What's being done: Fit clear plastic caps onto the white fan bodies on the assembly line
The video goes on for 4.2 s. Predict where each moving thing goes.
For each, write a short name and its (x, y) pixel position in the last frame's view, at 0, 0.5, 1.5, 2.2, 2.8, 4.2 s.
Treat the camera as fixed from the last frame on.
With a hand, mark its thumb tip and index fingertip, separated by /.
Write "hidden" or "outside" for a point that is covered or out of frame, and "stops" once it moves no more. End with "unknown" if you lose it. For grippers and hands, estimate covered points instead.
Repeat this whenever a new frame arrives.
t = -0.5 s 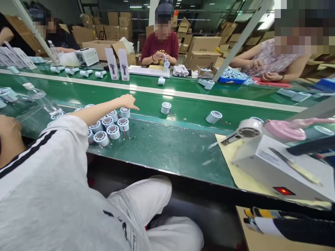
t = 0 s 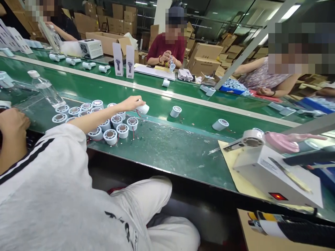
pale blue-white cylindrical fan body: (143, 109) (152, 134) (181, 218) (182, 225) (183, 227) (185, 225)
clear plastic cap: hidden (202, 248) (197, 231) (193, 242) stops

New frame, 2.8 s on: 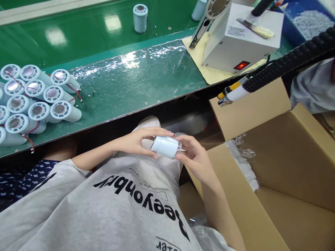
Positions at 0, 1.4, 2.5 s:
pale blue-white cylindrical fan body: (165, 146) (168, 143) (187, 130)
clear plastic cap: (179, 149) (181, 148) (201, 137)
left hand: (158, 161)/(176, 136) (161, 156)/(177, 129) (190, 139)/(202, 122)
right hand: (173, 154)/(173, 140) (179, 129)/(165, 147) (206, 121)/(181, 133)

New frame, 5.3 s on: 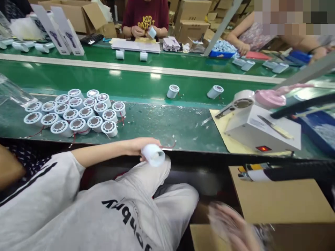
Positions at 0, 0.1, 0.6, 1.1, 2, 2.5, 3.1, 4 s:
pale blue-white cylindrical fan body: (153, 155) (161, 175) (164, 182) (169, 176) (175, 187) (176, 191) (176, 190) (177, 186)
clear plastic cap: (222, 221) (184, 201) (177, 186) (180, 191) (189, 200) (191, 203) (189, 202) (191, 196)
left hand: (162, 141)/(160, 152) (172, 168)/(169, 175) (171, 186)/(174, 186) (177, 182)/(180, 176) (171, 199)/(189, 181) (169, 203)/(190, 187) (168, 201)/(189, 186) (173, 198)/(186, 179)
right hand: (221, 224)/(218, 199) (185, 208)/(183, 191) (176, 190)/(171, 183) (166, 189)/(171, 192) (177, 202)/(183, 189) (183, 204)/(186, 189) (190, 195)/(184, 188) (186, 196)/(190, 187)

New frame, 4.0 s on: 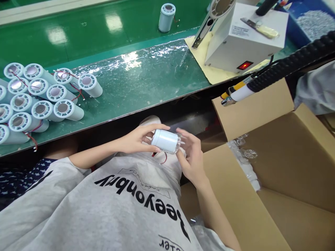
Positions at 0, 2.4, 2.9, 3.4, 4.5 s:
pale blue-white cylindrical fan body: (165, 141) (134, 21) stops
pale blue-white cylindrical fan body: (90, 85) (83, 80) (151, 137) (165, 139) (167, 145)
clear plastic cap: hidden hidden (171, 131) (176, 144) (180, 151)
left hand: (162, 152)/(171, 131) (109, 84)/(92, 94) (160, 125)/(159, 131) (168, 152)/(172, 133) (161, 159)/(178, 135)

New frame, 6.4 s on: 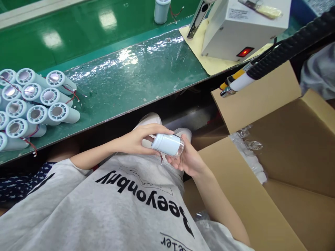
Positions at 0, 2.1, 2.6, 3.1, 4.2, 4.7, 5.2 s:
pale blue-white cylindrical fan body: (167, 144) (163, 2) stops
pale blue-white cylindrical fan body: hidden hidden (66, 91) (83, 87) (162, 136) (163, 141) (164, 142)
clear plastic cap: hidden hidden hidden (198, 143) (175, 140) (177, 144) (178, 145)
left hand: (161, 156)/(175, 135) (93, 28)/(80, 22) (74, 102)/(78, 90) (68, 66)/(92, 86) (163, 147)/(170, 126) (159, 155)/(174, 129) (159, 156)/(174, 131)

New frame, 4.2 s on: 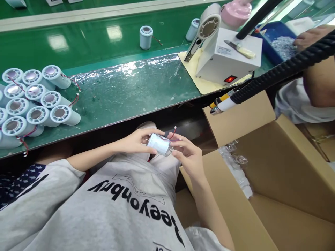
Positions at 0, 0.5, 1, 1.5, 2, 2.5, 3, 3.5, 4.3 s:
pale blue-white cylindrical fan body: (159, 144) (159, 149) (160, 151) (160, 151) (161, 153) (186, 127) (196, 117) (193, 118) (195, 128)
clear plastic cap: (170, 149) (172, 153) (173, 154) (172, 156) (172, 157) (190, 136) (193, 127) (194, 128) (203, 138)
left hand: (159, 155)/(166, 136) (155, 162)/(170, 139) (155, 164)/(170, 141) (154, 165)/(170, 142) (153, 166)/(170, 144) (187, 134)/(195, 116) (207, 121)/(207, 112) (200, 120)/(201, 112) (192, 134)/(195, 121)
right hand: (167, 150)/(168, 147) (164, 160)/(167, 147) (170, 156)/(169, 145) (174, 148)/(167, 147) (176, 142)/(162, 150) (191, 124)/(182, 127) (191, 119)/(187, 120) (201, 118)/(193, 121) (205, 136)/(205, 132)

